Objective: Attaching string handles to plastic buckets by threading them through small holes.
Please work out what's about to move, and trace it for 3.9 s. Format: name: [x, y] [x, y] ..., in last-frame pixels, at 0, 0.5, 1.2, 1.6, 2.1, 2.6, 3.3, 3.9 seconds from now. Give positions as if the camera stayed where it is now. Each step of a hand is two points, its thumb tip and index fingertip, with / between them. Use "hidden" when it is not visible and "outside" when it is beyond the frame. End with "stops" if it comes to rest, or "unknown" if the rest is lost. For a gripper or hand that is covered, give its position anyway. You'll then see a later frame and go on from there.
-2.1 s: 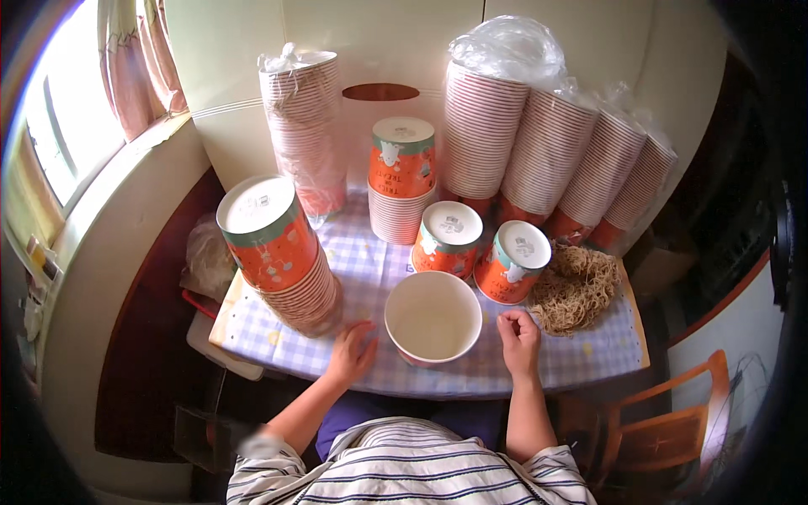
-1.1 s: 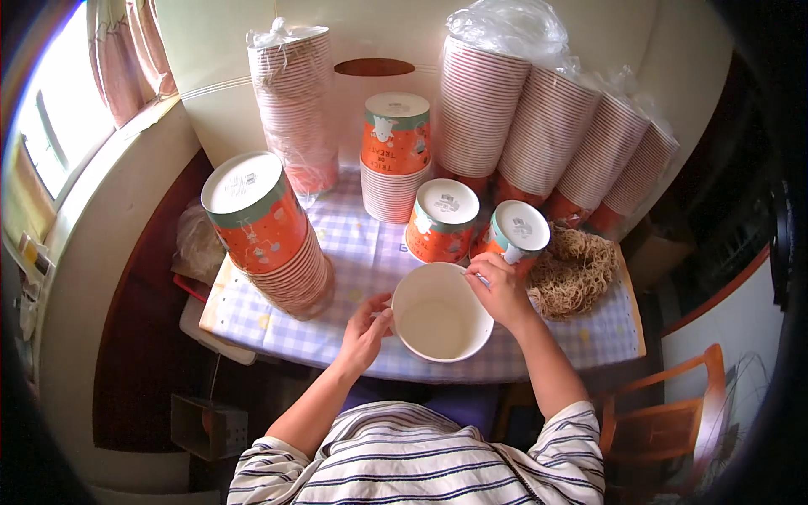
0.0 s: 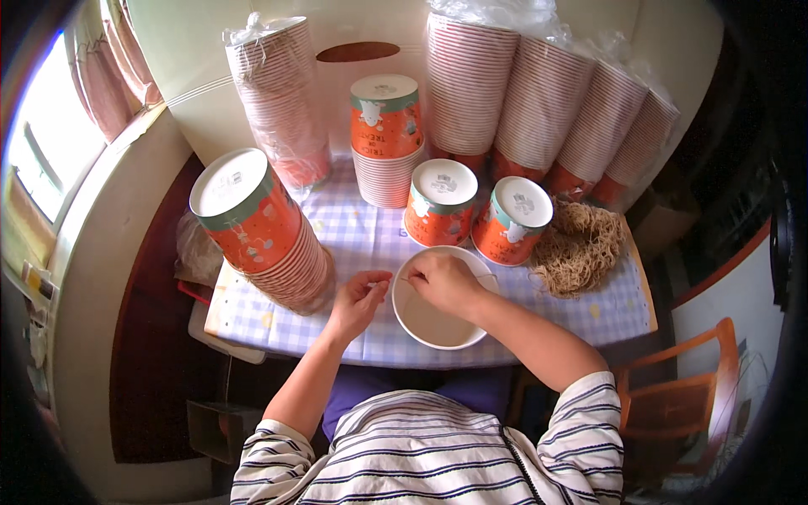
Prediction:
open orange paper bucket with white interior: [444, 299] [444, 299] [445, 300] [438, 300] [443, 270] [436, 270] [430, 270] [430, 270]
thin string handle: [412, 279] [404, 278] [408, 281] [399, 344] [407, 309] [406, 313] [406, 317] [406, 319]
left hand: [385, 283]/[389, 275] [386, 283]/[390, 275] [378, 288]/[384, 291] [371, 324]/[377, 330] [388, 323]/[395, 326] [394, 327]/[402, 331] [400, 336]/[402, 333] [401, 345]/[401, 338]
right hand: [412, 278]/[411, 275] [410, 277]/[412, 274] [424, 295]/[428, 275] [397, 396]/[400, 388] [416, 332]/[418, 329] [400, 344]/[399, 344] [404, 332]/[412, 330] [405, 336]/[408, 333]

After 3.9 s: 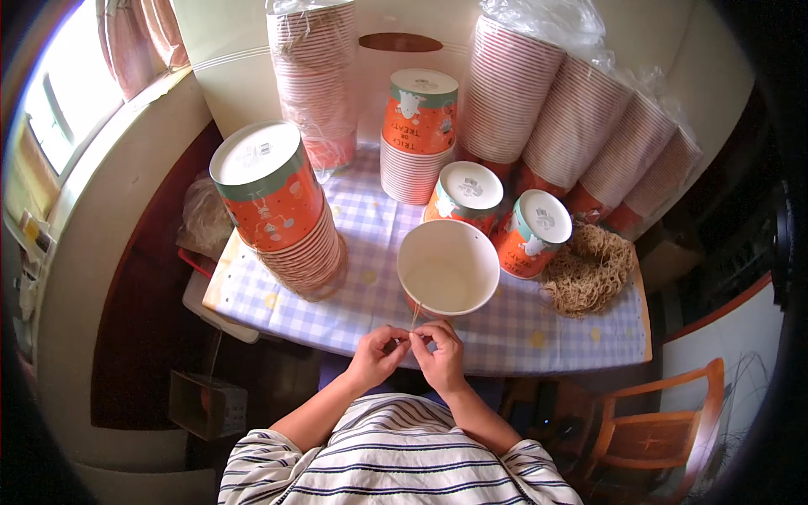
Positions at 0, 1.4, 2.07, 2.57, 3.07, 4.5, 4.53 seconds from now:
open orange paper bucket with white interior: [447, 270] [446, 269] [432, 265] stops
left hand: [407, 344]/[407, 336] [395, 327]/[398, 320] [400, 321]/[399, 324] [406, 323]/[404, 328] [405, 323]/[405, 327] [400, 326]/[400, 320] [399, 325]/[399, 319]
right hand: [412, 335]/[417, 332] [413, 332]/[418, 327] [415, 324]/[419, 318] [415, 319]/[411, 314] stops

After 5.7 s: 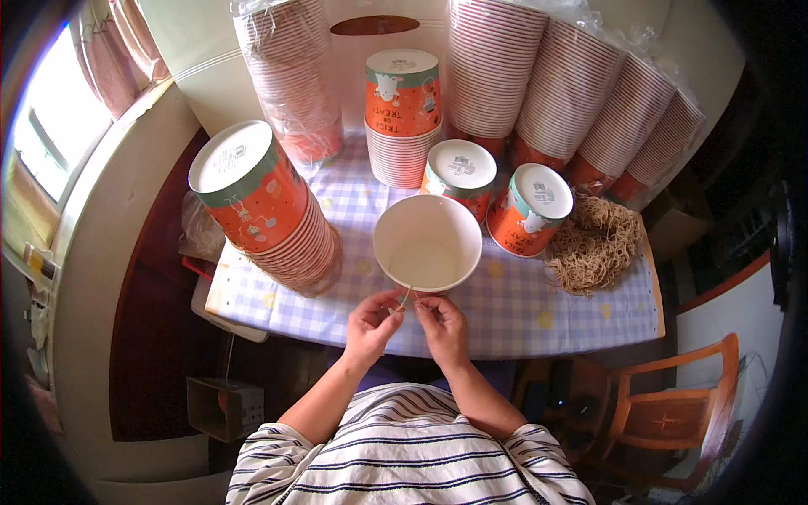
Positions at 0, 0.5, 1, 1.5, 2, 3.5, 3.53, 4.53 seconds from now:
left hand: [400, 309]/[398, 294] [405, 310]/[402, 308] [399, 310]/[396, 310] [398, 313]/[397, 308] [398, 311]/[399, 309] [402, 313]/[398, 313] stops

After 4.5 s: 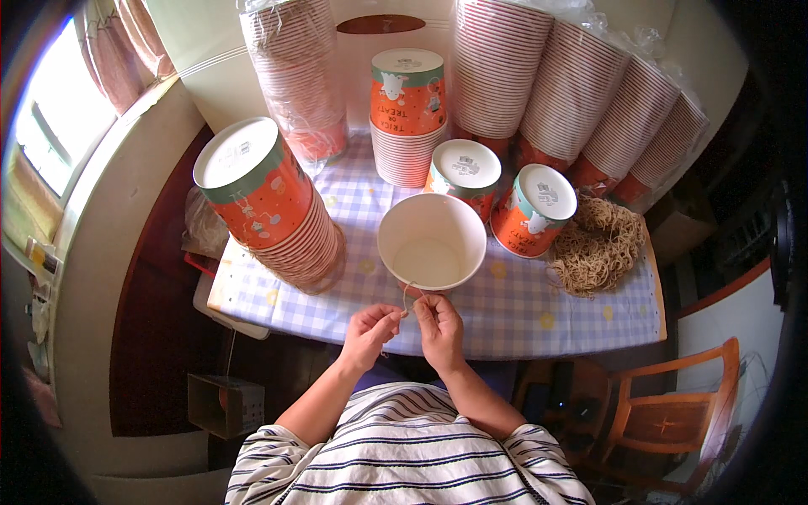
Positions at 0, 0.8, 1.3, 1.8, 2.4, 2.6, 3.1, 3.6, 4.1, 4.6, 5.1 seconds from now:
thin string handle: [407, 299] [407, 306] [411, 306] [417, 305] [416, 305] [416, 304] [419, 305] [416, 322] stops
left hand: [395, 312]/[403, 314] [401, 324]/[405, 325] [401, 327]/[404, 330] [410, 348]/[410, 346] [413, 358]/[406, 357] [413, 356]/[407, 356] [397, 297]/[396, 276] [415, 293]/[406, 286] [415, 292]/[428, 275] [415, 290]/[429, 274] [421, 290]/[438, 269]
right hand: [418, 304]/[419, 304] [416, 307]/[412, 306] [403, 319]/[403, 319] [414, 304]/[413, 304] [418, 289]/[416, 286] [418, 290]/[416, 287] [420, 298]/[415, 297] [420, 294]/[416, 297] [414, 295]/[411, 297] [418, 291]/[413, 293] [421, 295]/[419, 298]

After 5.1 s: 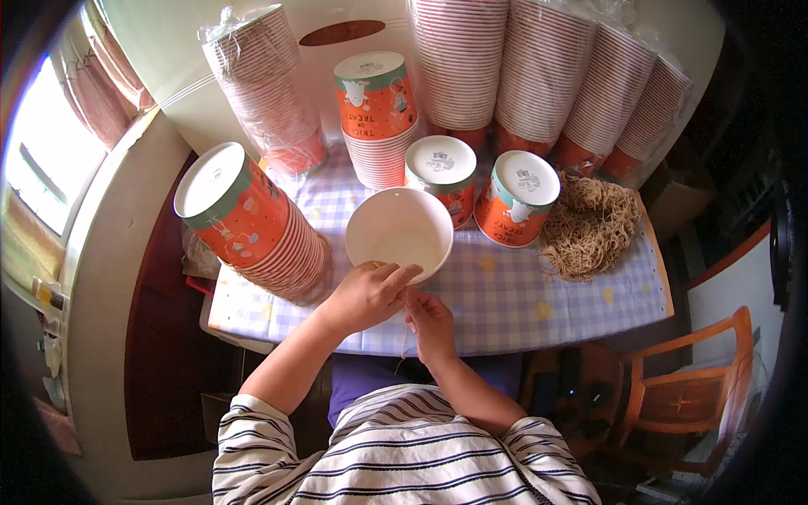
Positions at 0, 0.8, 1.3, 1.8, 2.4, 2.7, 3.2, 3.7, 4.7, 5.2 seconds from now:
thin string handle: [407, 326] [412, 327] [418, 340] [422, 336] [403, 351] [402, 341] [413, 338] [413, 345] [399, 348] [387, 345]
left hand: [404, 292]/[417, 270] [416, 281]/[418, 255] [381, 308]/[385, 295] [378, 358]/[385, 363] [402, 347]/[405, 360] [392, 329]/[409, 342] [388, 335]/[405, 350] [397, 339]/[408, 353] [395, 349]/[397, 355] [382, 353]/[381, 347]
right hand: [408, 297]/[406, 300] [410, 300]/[409, 306] [426, 319]/[419, 320] [469, 294]/[455, 301] [400, 362]/[404, 317] [408, 344]/[403, 330] unknown

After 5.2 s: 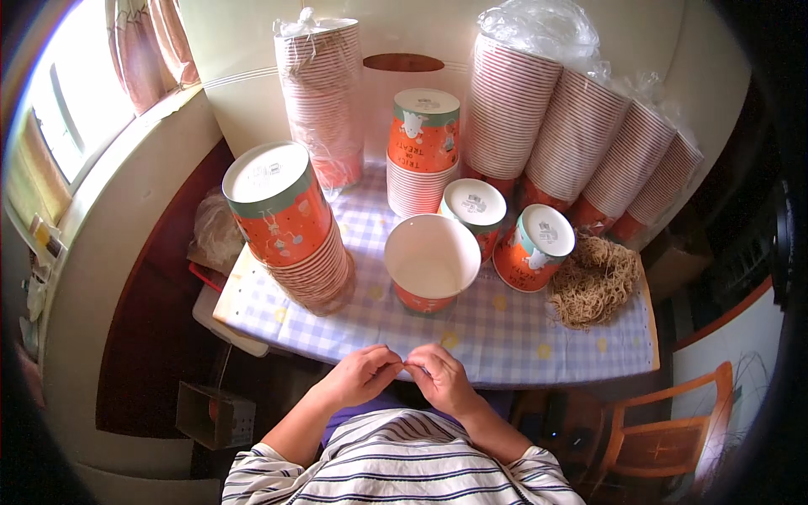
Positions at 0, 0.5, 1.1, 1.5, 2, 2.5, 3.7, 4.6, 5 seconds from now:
open orange paper bucket with white interior: [432, 263] [429, 262] [469, 303] [467, 302] [467, 302] [467, 302] [467, 302] [482, 307] [483, 323]
thin string handle: [404, 364] [414, 306] [504, 316] [533, 320] [427, 305] [419, 307] [422, 308] [459, 330] [439, 328]
left hand: [397, 370]/[397, 365] [370, 307]/[371, 305] [407, 322]/[407, 313] [405, 327]/[403, 317] [406, 321]/[405, 313] [408, 320]/[407, 311] [406, 319]/[405, 314] [411, 330]/[416, 334] [438, 334]/[444, 334]
right hand: [407, 365]/[411, 359] [419, 312]/[420, 307] [509, 334]/[509, 330] [518, 284]/[522, 279] [433, 307]/[429, 303] [426, 307]/[422, 303] [428, 316]/[423, 301] [479, 325]/[469, 310] [438, 325]/[435, 317]

